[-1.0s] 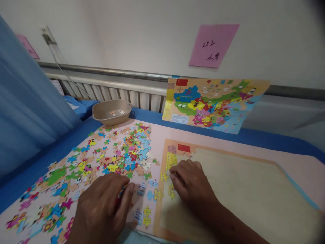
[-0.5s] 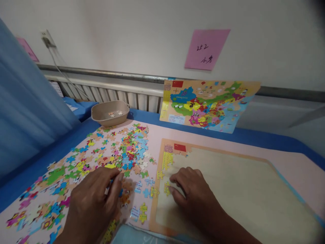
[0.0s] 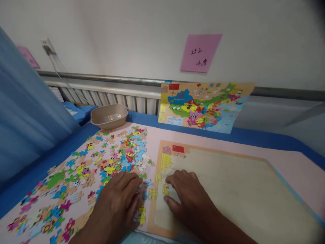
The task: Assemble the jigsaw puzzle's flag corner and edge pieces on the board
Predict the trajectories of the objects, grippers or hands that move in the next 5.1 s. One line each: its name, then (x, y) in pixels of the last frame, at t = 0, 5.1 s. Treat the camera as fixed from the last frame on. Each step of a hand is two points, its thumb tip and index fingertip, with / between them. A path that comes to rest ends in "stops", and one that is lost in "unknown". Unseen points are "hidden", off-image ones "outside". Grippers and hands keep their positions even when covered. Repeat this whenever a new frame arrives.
yellow knobbed puzzle piece: (166, 189) (169, 211)
right hand: (169, 194)/(167, 187) (167, 177)/(164, 177)

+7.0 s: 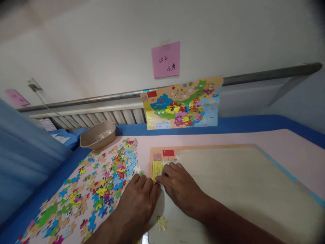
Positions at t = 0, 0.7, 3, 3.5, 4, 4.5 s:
yellow puzzle piece with printed text: (137, 233) (137, 233) (137, 233) (139, 229) (140, 230) (139, 225)
yellow edge puzzle piece: (155, 182) (153, 203) (156, 201) stops
left hand: (150, 191)/(154, 191) (141, 207)/(147, 211) outside (131, 242)/outside (128, 237)/outside (127, 234)/(130, 239)
right hand: (161, 181)/(161, 185) (164, 180)/(159, 184) (160, 193)/(159, 197) (162, 188)/(163, 192) (163, 192)/(160, 195) (164, 192)/(161, 195)

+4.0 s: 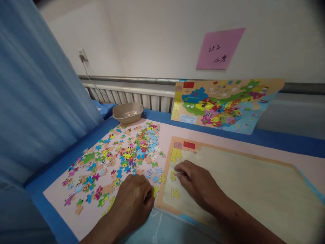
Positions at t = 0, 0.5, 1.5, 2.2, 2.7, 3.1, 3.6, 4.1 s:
yellow puzzle piece with printed text: (155, 192) (156, 189) (173, 167) (173, 167) (173, 166) (173, 167) (173, 168) hidden
left hand: (147, 193)/(149, 199) (146, 190)/(148, 194) (166, 168)/(167, 172) (167, 166)/(168, 172) (167, 166)/(168, 171) (164, 164)/(165, 172) (167, 167)/(166, 175) (167, 172)/(167, 176)
right hand: (181, 173)/(177, 174) (181, 173)/(178, 174) (183, 168)/(181, 171) (183, 168)/(180, 171) (182, 169)/(179, 170) (182, 169)/(174, 167) stops

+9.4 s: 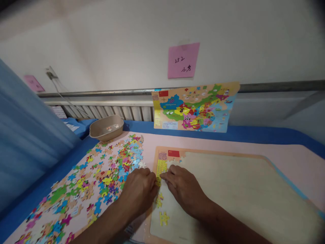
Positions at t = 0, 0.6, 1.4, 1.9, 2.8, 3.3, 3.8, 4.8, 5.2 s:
yellow puzzle piece with printed text: (158, 181) (158, 182) (157, 182) (160, 198) (169, 180) (169, 178) (169, 177) (166, 176) (166, 175)
left hand: (152, 181)/(152, 186) (152, 183)/(152, 190) (151, 183)/(151, 193) (156, 205)/(161, 207) (160, 215)/(161, 226) (162, 212)/(158, 226) (161, 210)/(158, 224) (160, 210)/(158, 222) (160, 209)/(157, 224)
right hand: (165, 178)/(162, 183) (165, 178)/(162, 182) (166, 177)/(163, 182) (158, 188)/(161, 189) (173, 175)/(169, 176) (173, 174)/(169, 176) (173, 184)/(168, 176) (171, 180)/(165, 175) (169, 179)/(163, 174)

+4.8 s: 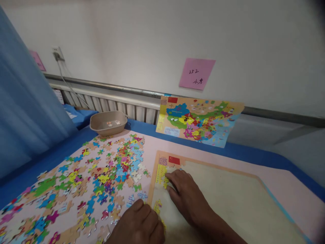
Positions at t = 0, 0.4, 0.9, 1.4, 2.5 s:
left hand: (163, 217)/(157, 230) (162, 217)/(156, 233) (163, 219)/(157, 232) (163, 219)/(157, 233) (164, 222)/(158, 236)

